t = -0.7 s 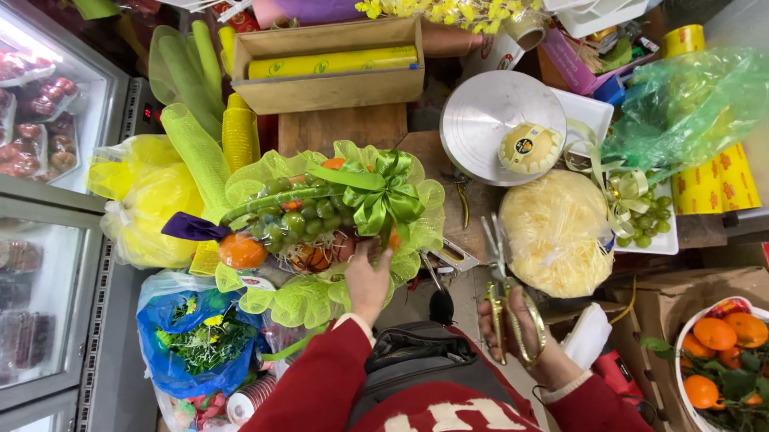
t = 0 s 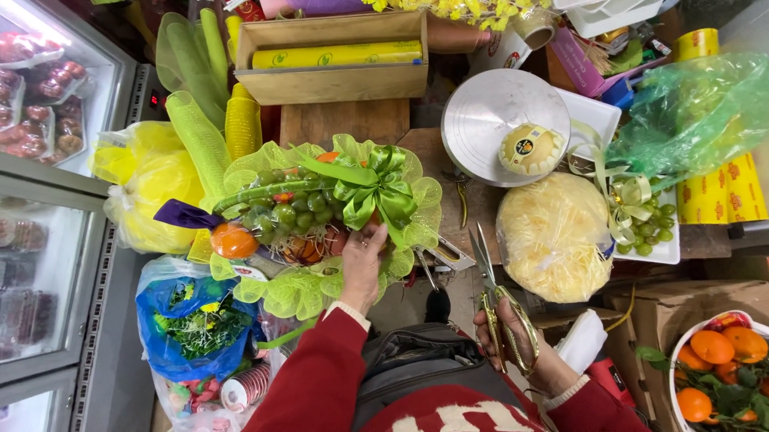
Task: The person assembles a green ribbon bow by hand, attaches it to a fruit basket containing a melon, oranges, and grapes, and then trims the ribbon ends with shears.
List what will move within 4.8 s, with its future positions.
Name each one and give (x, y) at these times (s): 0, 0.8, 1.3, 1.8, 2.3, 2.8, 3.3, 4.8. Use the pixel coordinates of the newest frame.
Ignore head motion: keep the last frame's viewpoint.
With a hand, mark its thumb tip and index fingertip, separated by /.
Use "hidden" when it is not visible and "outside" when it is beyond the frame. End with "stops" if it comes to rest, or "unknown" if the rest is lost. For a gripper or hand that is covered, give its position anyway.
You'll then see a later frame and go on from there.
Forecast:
gold-handled shears: (496, 300) (431, 312) (409, 324) (431, 327) (400, 364) stops
left hand: (384, 229)/(379, 227) (338, 340)/(342, 331) (337, 298)/(347, 288) (374, 294)/(370, 287) (373, 318)/(369, 312) (372, 322)/(372, 315) (370, 324)/(370, 319) (345, 302)/(368, 316)
right hand: (506, 298)/(475, 324) (390, 330)/(405, 324) (373, 337)/(377, 329) (401, 341)/(412, 338) (395, 372)/(390, 375) (388, 368)/(390, 383) (398, 368)/(388, 375) (402, 374)/(391, 387)

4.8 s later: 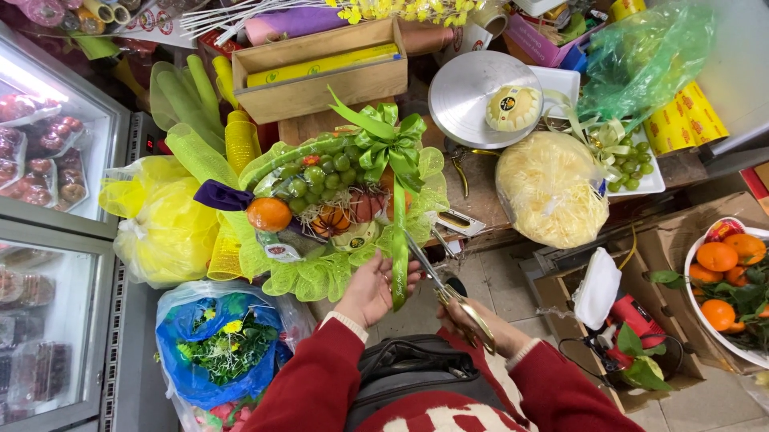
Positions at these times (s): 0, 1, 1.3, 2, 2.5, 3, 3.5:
gold-handled shears: (443, 294) (438, 296) (438, 292) (430, 279) (469, 299) (496, 284) (497, 247)
fruit basket with green mesh trim: (335, 204) (335, 204) (335, 204) (335, 204) (335, 204) (352, 198) (366, 171)
left hand: (381, 250)/(406, 257) (406, 259)/(396, 247) (405, 256)/(398, 250) (403, 261)/(397, 254) (373, 227)/(365, 215) (395, 121)/(389, 128) (397, 175)/(394, 172)
right hand: (450, 299)/(441, 321) (431, 303)/(428, 316) (432, 296)/(438, 316) (425, 286)/(437, 311) (460, 306)/(471, 326) (489, 291)/(491, 309) (491, 248)/(492, 266)

